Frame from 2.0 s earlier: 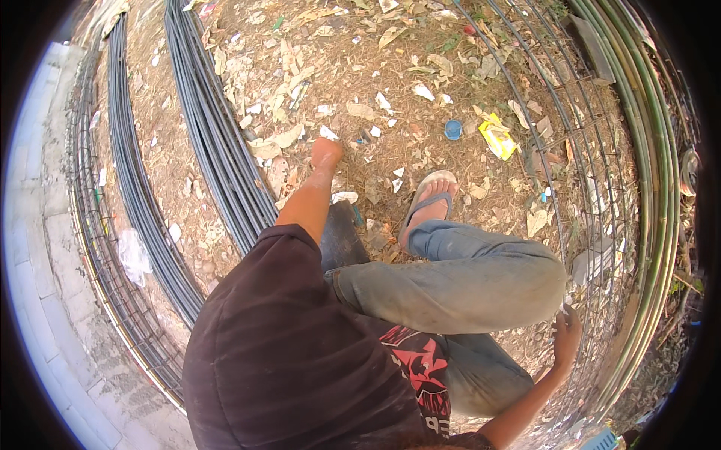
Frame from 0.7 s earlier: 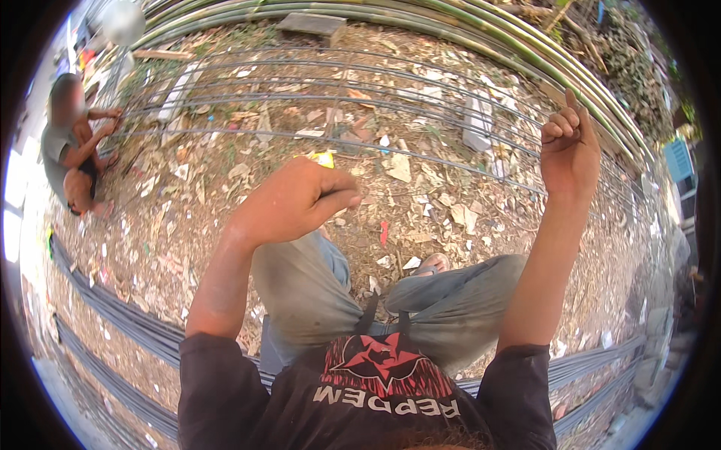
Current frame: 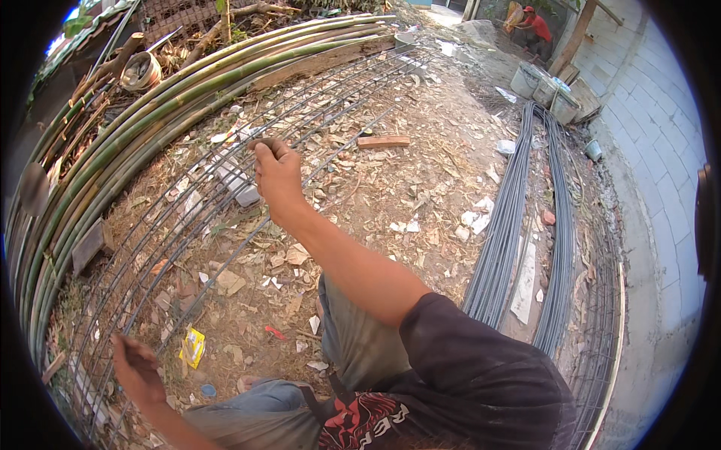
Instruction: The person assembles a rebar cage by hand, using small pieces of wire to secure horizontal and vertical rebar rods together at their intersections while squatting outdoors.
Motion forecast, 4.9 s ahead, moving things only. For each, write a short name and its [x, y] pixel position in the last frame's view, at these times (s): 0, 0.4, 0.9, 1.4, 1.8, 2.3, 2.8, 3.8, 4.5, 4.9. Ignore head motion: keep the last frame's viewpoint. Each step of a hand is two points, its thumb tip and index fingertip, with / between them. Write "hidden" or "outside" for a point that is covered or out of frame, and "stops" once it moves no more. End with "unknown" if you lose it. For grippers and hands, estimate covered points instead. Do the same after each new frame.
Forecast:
small metal tying pliers: [257, 145] [202, 265] [180, 293] hidden hidden hidden hidden [212, 329] [219, 329] [206, 339]
left hand: [116, 343]/[133, 339] [160, 314]/[199, 305] [156, 316]/[195, 299] [105, 387]/[108, 380] [149, 316]/[162, 317] [119, 343]/[133, 346] [221, 314]/[227, 310] [149, 324]/[158, 308] [197, 317]/[201, 309] [178, 321]/[179, 306]
right hand: [257, 146]/[249, 149] [196, 267]/[190, 268] [188, 311]/[184, 303] [228, 286]/[228, 282] [207, 325]/[203, 319] [215, 346]/[185, 335] [192, 295]/[190, 287] [200, 318]/[222, 333] [210, 326]/[230, 333] [205, 343]/[232, 344]

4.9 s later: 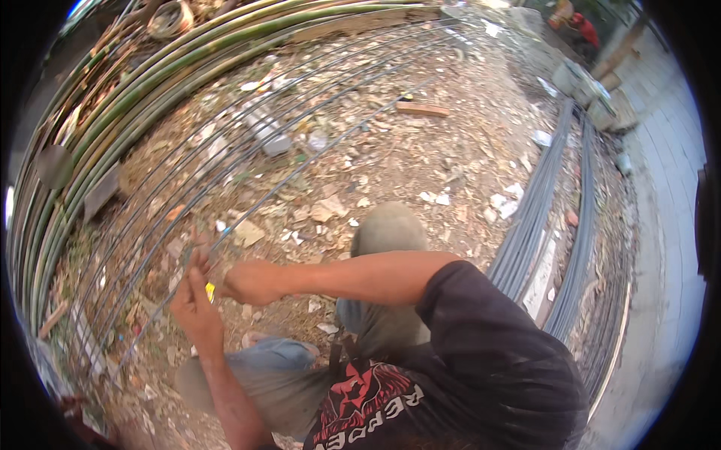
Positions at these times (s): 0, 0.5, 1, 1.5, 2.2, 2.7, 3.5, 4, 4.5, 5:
small metal tying pliers: [221, 291] [216, 279] [216, 249] [215, 256] [213, 250] [216, 247] [215, 296] [213, 280] [212, 250] [208, 224]
left hand: [194, 270]/[196, 253] [175, 272]/[193, 286] [186, 273]/[203, 294] [194, 282]/[213, 296] [206, 274]/[213, 272] [211, 273]/[215, 265] [138, 258]/[145, 250] [128, 265]/[134, 256] [134, 264]/[141, 256] [131, 258]/[139, 253]
right hand: [220, 295]/[247, 299] [220, 300]/[221, 293] [212, 274]/[205, 263] [215, 281]/[212, 268] [216, 271]/[218, 259] [219, 256]/[228, 250] [220, 300]/[223, 295] [234, 292]/[232, 284] [232, 265]/[233, 255] [212, 237]/[215, 228]

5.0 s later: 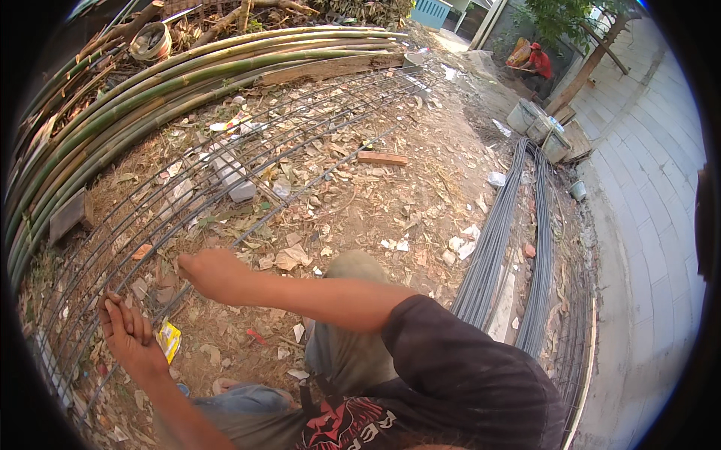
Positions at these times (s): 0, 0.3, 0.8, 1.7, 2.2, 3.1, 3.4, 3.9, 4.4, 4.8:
small metal tying pliers: [180, 273] hidden hidden hidden [166, 316] [182, 348] [178, 330] [192, 313] [198, 329] [200, 316]
left hand: [105, 303]/[113, 298] [94, 312]/[100, 306] [85, 316]/[90, 310] [61, 344]/[63, 332] [127, 304]/[143, 300] [70, 358]/[85, 361] [113, 332]/[132, 319] [94, 340]/[117, 349] [92, 348]/[113, 351] [98, 336]/[121, 336]
right hand: [186, 287]/[187, 278] [197, 386]/[192, 376] [201, 382]/[194, 374] [206, 396]/[206, 388] [194, 333]/[188, 324] [191, 358]/[192, 359] [187, 332]/[188, 328] [194, 320]/[184, 304] [200, 337]/[188, 319] [201, 321]/[197, 306]

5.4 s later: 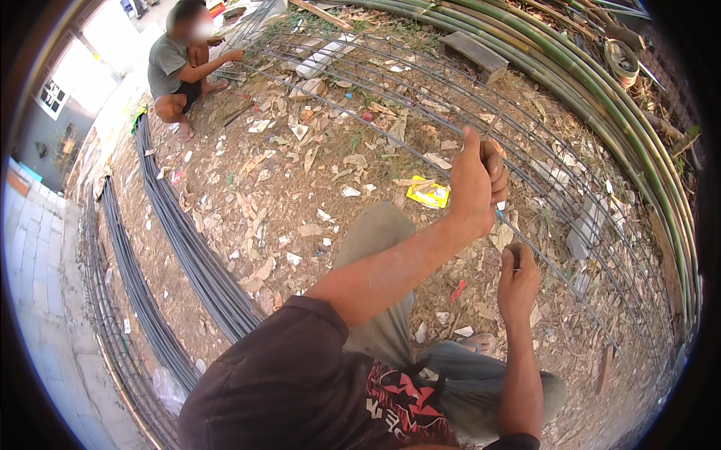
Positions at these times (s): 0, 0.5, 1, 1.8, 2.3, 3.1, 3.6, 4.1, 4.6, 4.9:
small metal tying pliers: [513, 254] [496, 260] [502, 258] [481, 272] [483, 285] [480, 288] [577, 267] [544, 283] [526, 299] [590, 273]
left hand: [466, 127]/[486, 167] [478, 130]/[496, 175] [489, 141]/[504, 186] [539, 167]/[531, 219] [520, 148]/[515, 206] [516, 146]/[512, 202] [557, 250]/[533, 258] [541, 258]/[535, 245] [556, 255]/[539, 247] [558, 259]/[539, 253]
right hand: [509, 251]/[508, 251] [497, 257]/[499, 260] [504, 260]/[506, 259] [496, 269]/[489, 273] [498, 278]/[492, 285] [489, 283]/[485, 296] [577, 264]/[575, 255] [549, 282]/[546, 279] [538, 288]/[531, 293] [608, 265]/[601, 262]

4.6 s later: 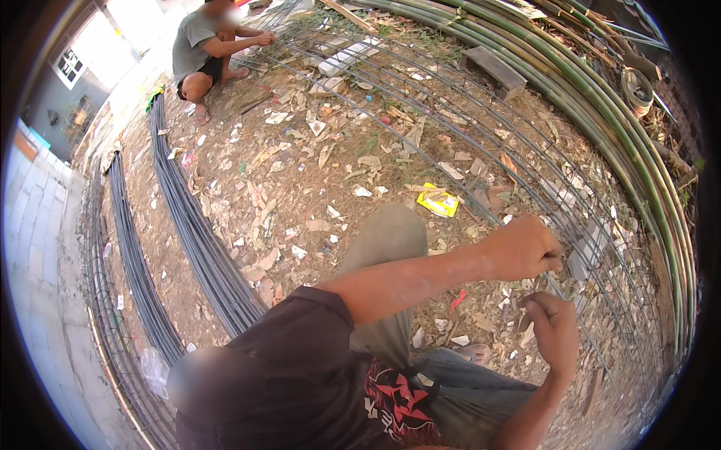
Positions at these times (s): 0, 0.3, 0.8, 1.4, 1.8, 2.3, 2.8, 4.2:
small metal tying pliers: [530, 308] [591, 289] [507, 318] [633, 318] [647, 335] [566, 285] [495, 278] [471, 311]
left hand: [562, 267]/[546, 259] [564, 271]/[546, 264] [562, 203]/[545, 216] [568, 292]/[551, 280] [555, 320]/[545, 305] [557, 227]/[558, 259] [524, 177]/[512, 207] [524, 142]/[504, 173]
right hand: [542, 298]/[535, 303] [609, 282]/[602, 279] [516, 313]/[514, 318] [637, 308]/[639, 303] [649, 324]/[653, 320] [571, 284]/[574, 273] [496, 279]/[498, 277] [484, 293]/[479, 298]

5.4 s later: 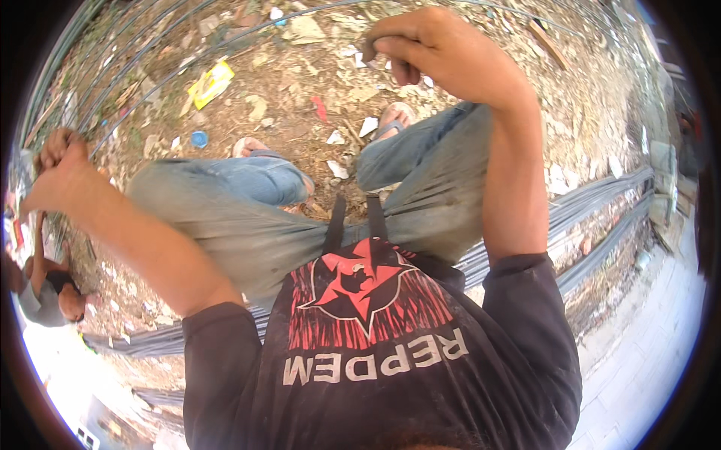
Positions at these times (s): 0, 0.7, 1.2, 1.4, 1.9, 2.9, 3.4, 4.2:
small metal tying pliers: [371, 49] [447, 32] [453, 11] outside hidden hidden [251, 63] [315, 15]
thin piece of tie wire: hidden hidden hidden hidden hidden hidden [138, 22] outside
left hand: [36, 156]/[51, 152] [72, 91]/[84, 68] [212, 200]/[219, 202] [214, 194]/[221, 199] [198, 238]/[199, 231] unknown
right hand: [398, 44]/[392, 51] [440, 10]/[430, 13] outside outside outside [290, 3]/[311, 1] [264, 80]/[269, 62] [321, 17]/[333, 14]

